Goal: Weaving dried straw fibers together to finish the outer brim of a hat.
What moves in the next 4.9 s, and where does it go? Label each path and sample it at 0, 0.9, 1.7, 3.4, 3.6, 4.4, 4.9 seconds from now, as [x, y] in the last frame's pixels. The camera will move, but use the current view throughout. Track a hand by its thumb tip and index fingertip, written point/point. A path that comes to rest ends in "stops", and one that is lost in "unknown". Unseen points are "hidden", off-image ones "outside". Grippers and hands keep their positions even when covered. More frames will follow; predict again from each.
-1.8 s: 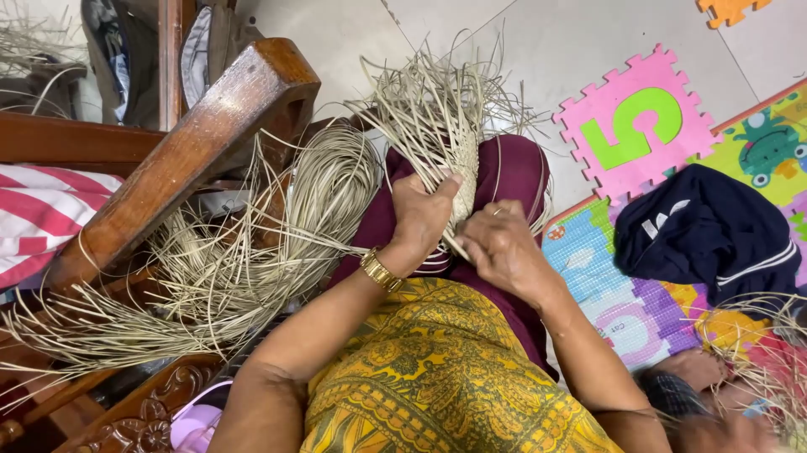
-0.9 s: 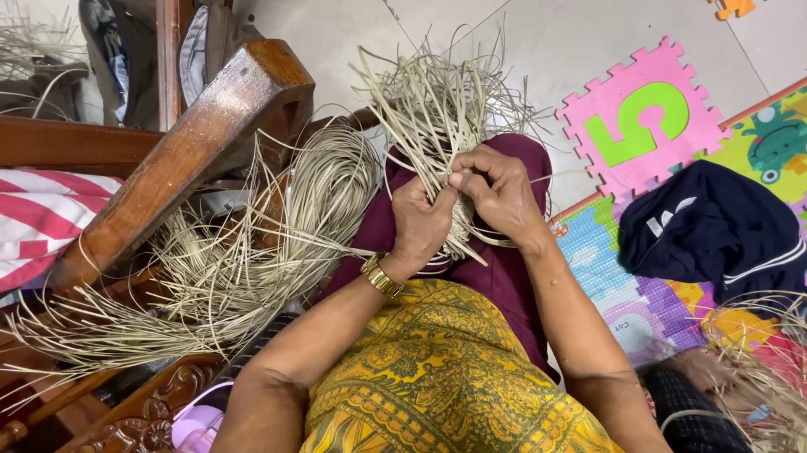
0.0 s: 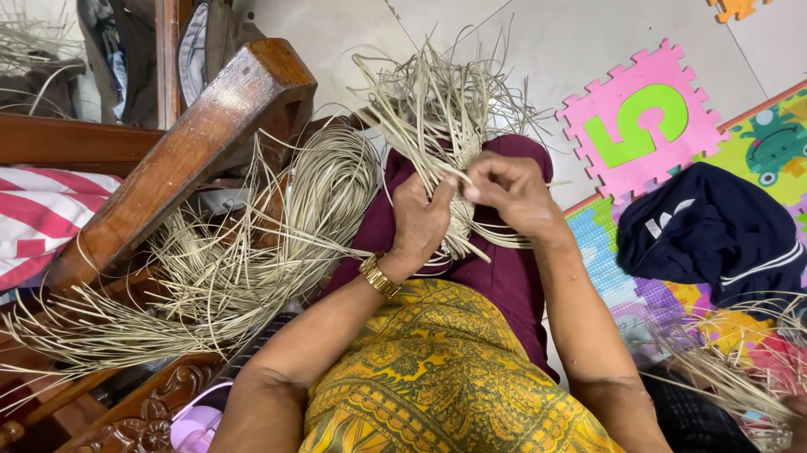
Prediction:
partly woven straw hat: [448, 156] [447, 153] [434, 164] [430, 176] [436, 172] [436, 163] [440, 162]
left hand: [449, 180]/[456, 186] [463, 173]/[463, 165] [440, 210]/[423, 200] [425, 219]/[432, 214] [426, 216]/[432, 210] [425, 214]/[436, 217] [408, 221]/[418, 214]
right hand: [464, 193]/[468, 195] [458, 175]/[461, 172] [349, 275]/[355, 271] [641, 124]/[644, 103] unknown

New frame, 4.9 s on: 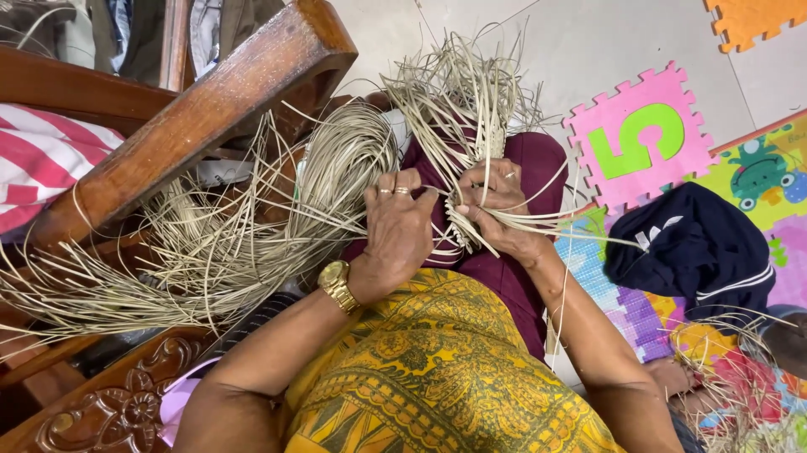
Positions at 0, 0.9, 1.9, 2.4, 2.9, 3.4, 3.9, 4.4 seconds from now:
left hand: [424, 204]/[434, 199] [448, 200]/[446, 197] [444, 190]/[445, 189] [440, 190]/[450, 192] [444, 193]/[451, 195] [438, 195]/[450, 201] [446, 187]/[452, 190] [446, 186]/[448, 199]
right hand: [455, 204]/[460, 207] [459, 191]/[459, 191] [453, 161]/[460, 164] [452, 215]/[456, 218] [459, 169]/[456, 168] [461, 193]/[454, 172] [453, 176]/[458, 177] [473, 206]/[470, 187]

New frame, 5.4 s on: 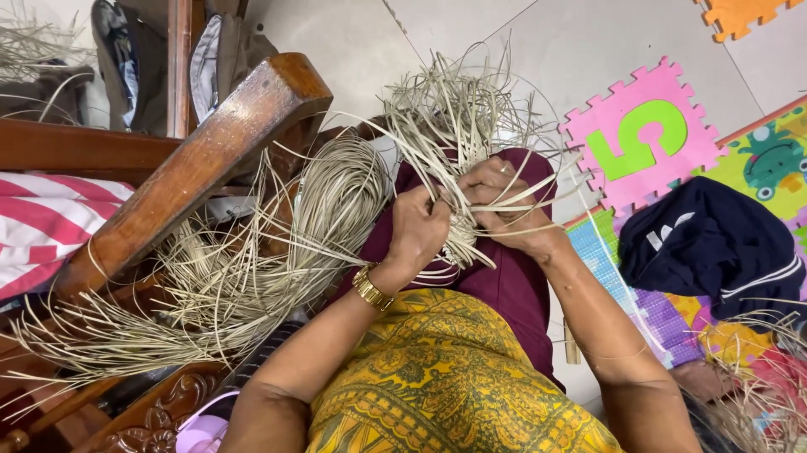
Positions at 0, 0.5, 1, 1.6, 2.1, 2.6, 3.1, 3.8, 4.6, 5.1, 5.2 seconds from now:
partly woven straw hat: [453, 161] [451, 161] [456, 162] [458, 164] [460, 163] [463, 163] [468, 164] [467, 162] [469, 160] [460, 163] [459, 161]
left hand: [442, 205]/[454, 212] [439, 198]/[452, 185] [452, 197]/[457, 204] [455, 201]/[465, 203] [449, 195]/[461, 181] [451, 203]/[470, 200] [460, 203]/[465, 196] [467, 190]/[476, 183] [477, 191]/[478, 203] [457, 187]/[461, 202] [456, 186]/[458, 199]
right hand: [493, 176]/[493, 176] [459, 181]/[466, 192] [458, 184]/[470, 193] [467, 184]/[474, 188] [466, 181]/[471, 189] [475, 208]/[477, 214] [477, 191]/[475, 192] [476, 189]/[467, 190] [464, 213]/[469, 207] [763, 180]/[755, 176] [590, 160]/[669, 128]

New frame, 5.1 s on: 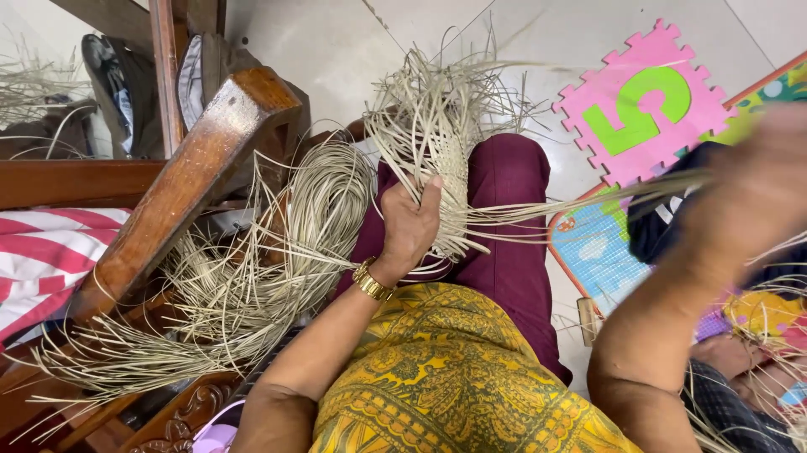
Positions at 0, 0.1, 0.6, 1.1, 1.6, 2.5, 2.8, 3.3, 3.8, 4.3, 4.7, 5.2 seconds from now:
partly woven straw hat: [439, 157] [437, 155] [416, 163] [416, 178] [419, 174] [409, 177] stops
left hand: [438, 181]/[443, 196] [437, 180]/[440, 192] [419, 194]/[410, 232] [396, 230]/[387, 265] [396, 219]/[400, 236] [422, 187]/[418, 190] [426, 190]/[422, 189] [422, 192]/[423, 187] [419, 188]/[421, 187] [422, 189]/[423, 188] [427, 193]/[425, 192] [425, 194]/[421, 180]
right hand: [751, 143]/[741, 141] [570, 141]/[646, 100] [452, 240]/[468, 175] [464, 244]/[468, 195] [478, 199]/[481, 180] [434, 199]/[439, 187] [439, 188]/[442, 175] [438, 185]/[439, 179] [435, 183]/[437, 184] [441, 189]/[440, 184] [441, 190]/[439, 186] [429, 188]/[420, 180]

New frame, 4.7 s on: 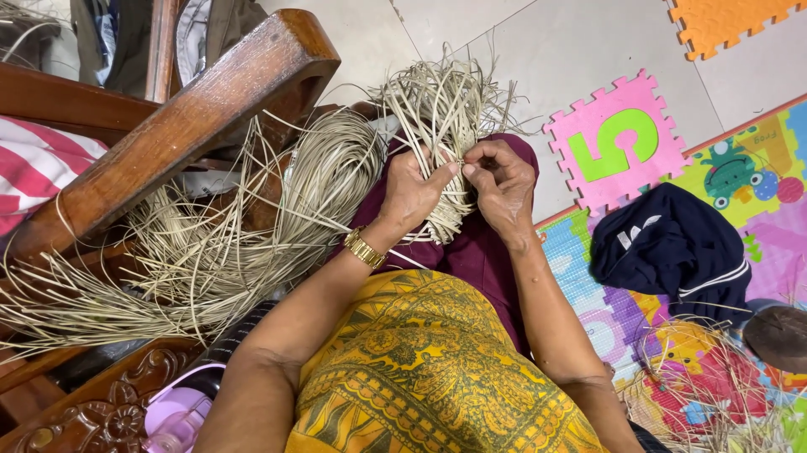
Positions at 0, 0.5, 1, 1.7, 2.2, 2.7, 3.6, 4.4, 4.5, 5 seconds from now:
partly woven straw hat: [441, 148] [439, 150] [439, 151] [441, 151] [456, 145] [465, 137] [446, 150] [432, 153] stops
left hand: [452, 168]/[449, 168] [449, 169]/[449, 154] [440, 164]/[442, 155] [124, 95]/[82, 88] [257, 135]/[243, 110] [433, 169]/[431, 176] [433, 178]/[438, 178] [416, 193]/[419, 187] [412, 192]/[416, 193] [421, 188]/[418, 193]
right hand: [465, 168]/[466, 163] [457, 163]/[450, 153] [455, 165]/[447, 162] [450, 168]/[433, 167] [456, 154]/[439, 159] [452, 151]/[448, 157] [462, 198]/[465, 217] [442, 212]/[446, 215] [440, 205]/[442, 211] [423, 169]/[420, 160]

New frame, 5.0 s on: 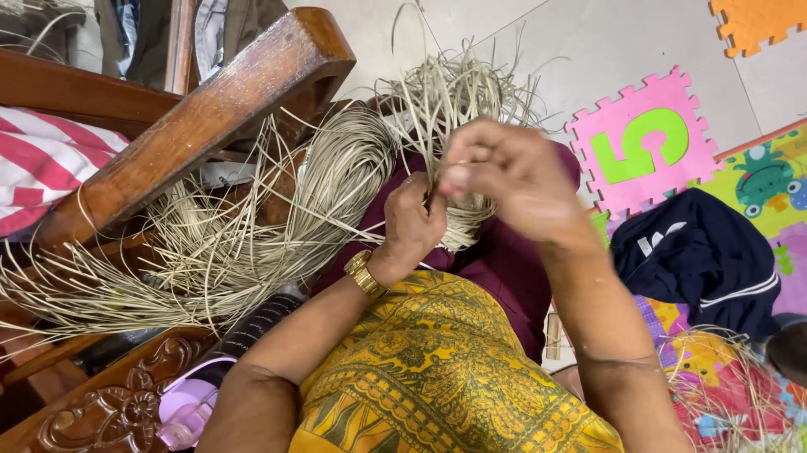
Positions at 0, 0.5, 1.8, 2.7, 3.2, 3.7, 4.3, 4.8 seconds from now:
left hand: [444, 188]/[440, 192] [431, 181]/[441, 179] [429, 180]/[445, 173] [442, 183]/[449, 173] [431, 182]/[449, 178] [444, 180]/[453, 169] [439, 187]/[450, 195] [447, 177]/[459, 183]
right hand: [451, 172]/[448, 163] [441, 178]/[447, 165] [453, 181]/[443, 183] [460, 179]/[458, 178] [464, 209]/[451, 208] [464, 195]/[471, 193] [463, 188]/[457, 188] [465, 177]/[460, 176]

